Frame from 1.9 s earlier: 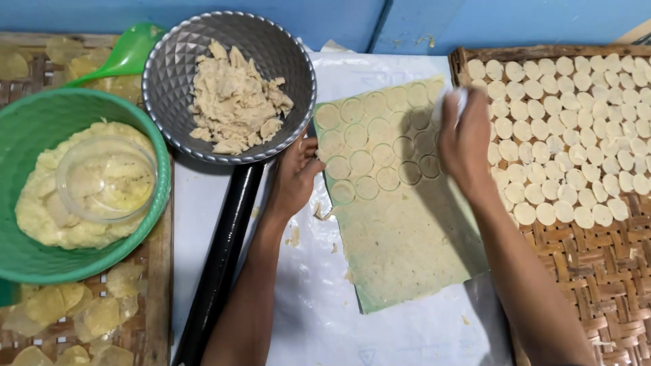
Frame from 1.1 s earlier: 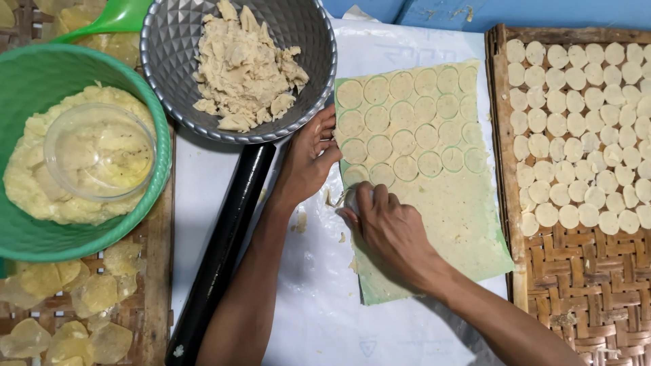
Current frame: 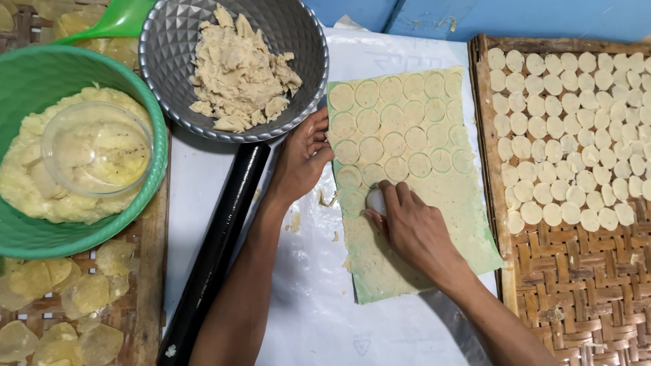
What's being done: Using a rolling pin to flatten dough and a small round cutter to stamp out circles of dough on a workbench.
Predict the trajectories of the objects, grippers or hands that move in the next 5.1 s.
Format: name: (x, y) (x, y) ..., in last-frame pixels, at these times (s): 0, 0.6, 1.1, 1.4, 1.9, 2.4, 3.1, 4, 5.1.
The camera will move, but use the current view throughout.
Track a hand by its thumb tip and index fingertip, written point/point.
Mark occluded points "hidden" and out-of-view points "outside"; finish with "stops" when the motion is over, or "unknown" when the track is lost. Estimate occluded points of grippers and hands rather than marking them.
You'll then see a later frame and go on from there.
small round white plastic cutter: (377, 201) (374, 198) (412, 196) (405, 193) (400, 190) (398, 192) (426, 188) (422, 186) (447, 178)
right hand: (369, 209)/(382, 186) (365, 208)/(381, 188) (405, 201)/(419, 185) (399, 200)/(411, 182) (395, 197)/(406, 180) (392, 200)/(404, 182) (423, 191)/(429, 176) (415, 190)/(426, 178) (441, 182)/(453, 178)

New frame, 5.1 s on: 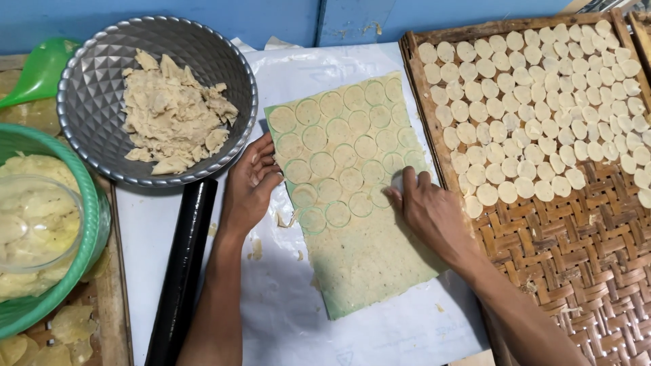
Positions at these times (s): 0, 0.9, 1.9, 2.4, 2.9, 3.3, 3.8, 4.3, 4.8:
small round white plastic cutter: (399, 184) (435, 188) (422, 182) (436, 313) (432, 281) (402, 269) (323, 244) (318, 239) (317, 239)
left hand: (281, 177)/(273, 134) (282, 178)/(274, 135) (285, 180)/(277, 137) (282, 185)/(279, 142) (270, 186)/(276, 141) (276, 187)/(277, 142) (281, 186)/(271, 140) stops
right hand: (393, 189)/(405, 182) (429, 197)/(442, 177) (413, 185)/(433, 184) (429, 319)/(435, 302) (426, 283)/(431, 276) (394, 278)/(407, 254) (316, 255)/(332, 228) (315, 247)/(323, 221) (311, 247)/(323, 222)

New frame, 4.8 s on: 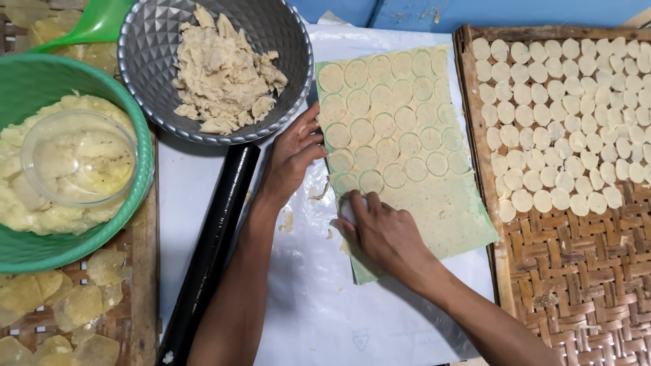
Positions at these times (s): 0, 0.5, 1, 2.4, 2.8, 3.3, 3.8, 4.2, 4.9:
small round white plastic cutter: (349, 209) (388, 213) (376, 204) (410, 212) (409, 215) (419, 205) (412, 205) (410, 203) (403, 193)
left hand: (323, 151)/(317, 106) (326, 153)/(321, 106) (326, 152)/(321, 105) (329, 148)/(331, 104) (330, 148)/(332, 102) (327, 154)/(320, 107) stops
right hand: (343, 216)/(356, 194) (382, 219)/(394, 201) (368, 212)/(388, 195) (400, 215)/(422, 207) (398, 217)/(419, 211) (413, 215)/(425, 192) (408, 212)/(415, 189) (407, 210)/(413, 190) (395, 200)/(415, 185)

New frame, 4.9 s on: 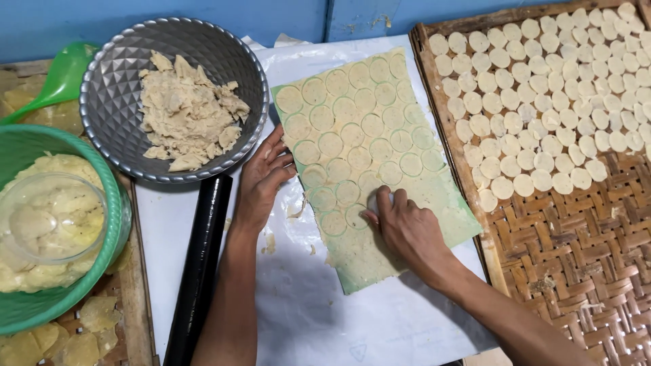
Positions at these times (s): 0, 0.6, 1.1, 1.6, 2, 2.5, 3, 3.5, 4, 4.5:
small round white plastic cutter: (375, 202) (399, 212) (395, 201) (377, 194) (377, 191) (386, 192) (414, 194) (405, 188) (401, 188) (438, 194)
green sheet with flattened dough: (370, 169) (375, 171) (352, 166) stops
left hand: (292, 174)/(281, 128) (299, 175)/(286, 128) (278, 158)/(262, 129) (280, 158)/(267, 130) (281, 158)/(268, 130) (279, 160)/(268, 132) (282, 162)/(271, 132) stops
right hand: (368, 211)/(386, 192) (395, 217)/(409, 205) (389, 211)/(399, 188) (371, 198)/(382, 180) (371, 195)/(384, 182) (381, 197)/(389, 182) (410, 204)/(417, 182) (395, 193)/(413, 185) (394, 195)/(409, 184) (434, 198)/(444, 181)

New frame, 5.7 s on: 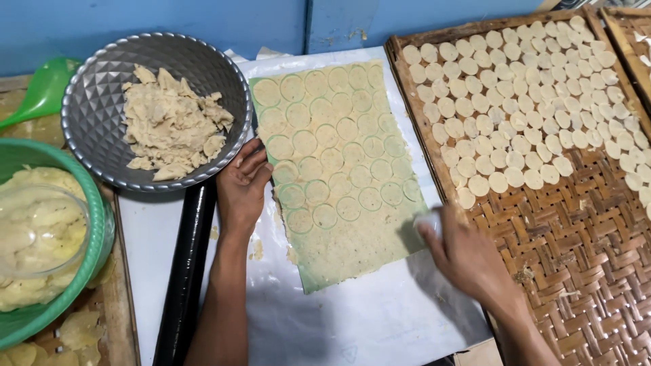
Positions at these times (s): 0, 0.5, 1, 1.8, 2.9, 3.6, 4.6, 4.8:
small round white plastic cutter: (428, 224) (430, 224) (418, 212) (409, 220) (398, 219) (377, 223) (357, 233) (355, 232)
right hand: (425, 224)/(438, 217) (421, 233)/(437, 215) (413, 216)/(430, 208) (400, 227)/(414, 212) (394, 224)/(405, 211) (373, 227)/(387, 215) (350, 240)/(364, 219) (349, 242)/(363, 221)

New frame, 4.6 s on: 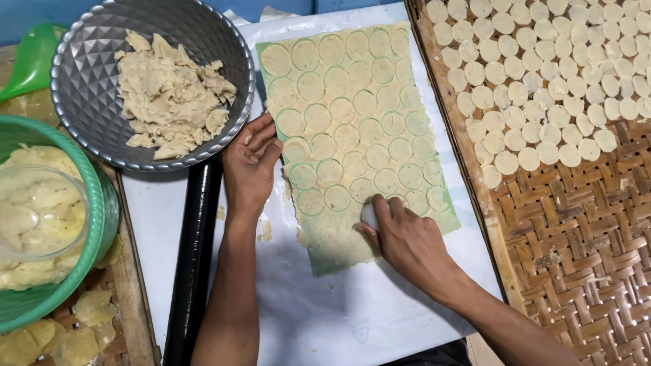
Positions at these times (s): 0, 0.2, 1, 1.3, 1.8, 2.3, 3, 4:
small round white plastic cutter: (370, 215) (368, 213) (352, 227) (341, 223) (341, 225) (327, 231) (313, 229) (384, 253)
green sheet with flattened dough: (352, 146) (352, 146) (354, 150) (356, 149) (356, 151) (356, 150) (359, 153) (365, 141)
left hand: (280, 144)/(269, 115) (280, 144)/(270, 116) (280, 149)/(271, 120) (279, 146)/(270, 117) (279, 147)/(270, 117) (278, 146)/(272, 117) (280, 148)/(273, 118) (291, 162)/(294, 128)
right hand: (363, 222)/(378, 200) (362, 223)/(377, 202) (341, 239)/(362, 208) (334, 233)/(354, 209) (336, 237)/(350, 212) (320, 242)/(334, 214) (306, 242)/(324, 216) (376, 262)/(397, 236)

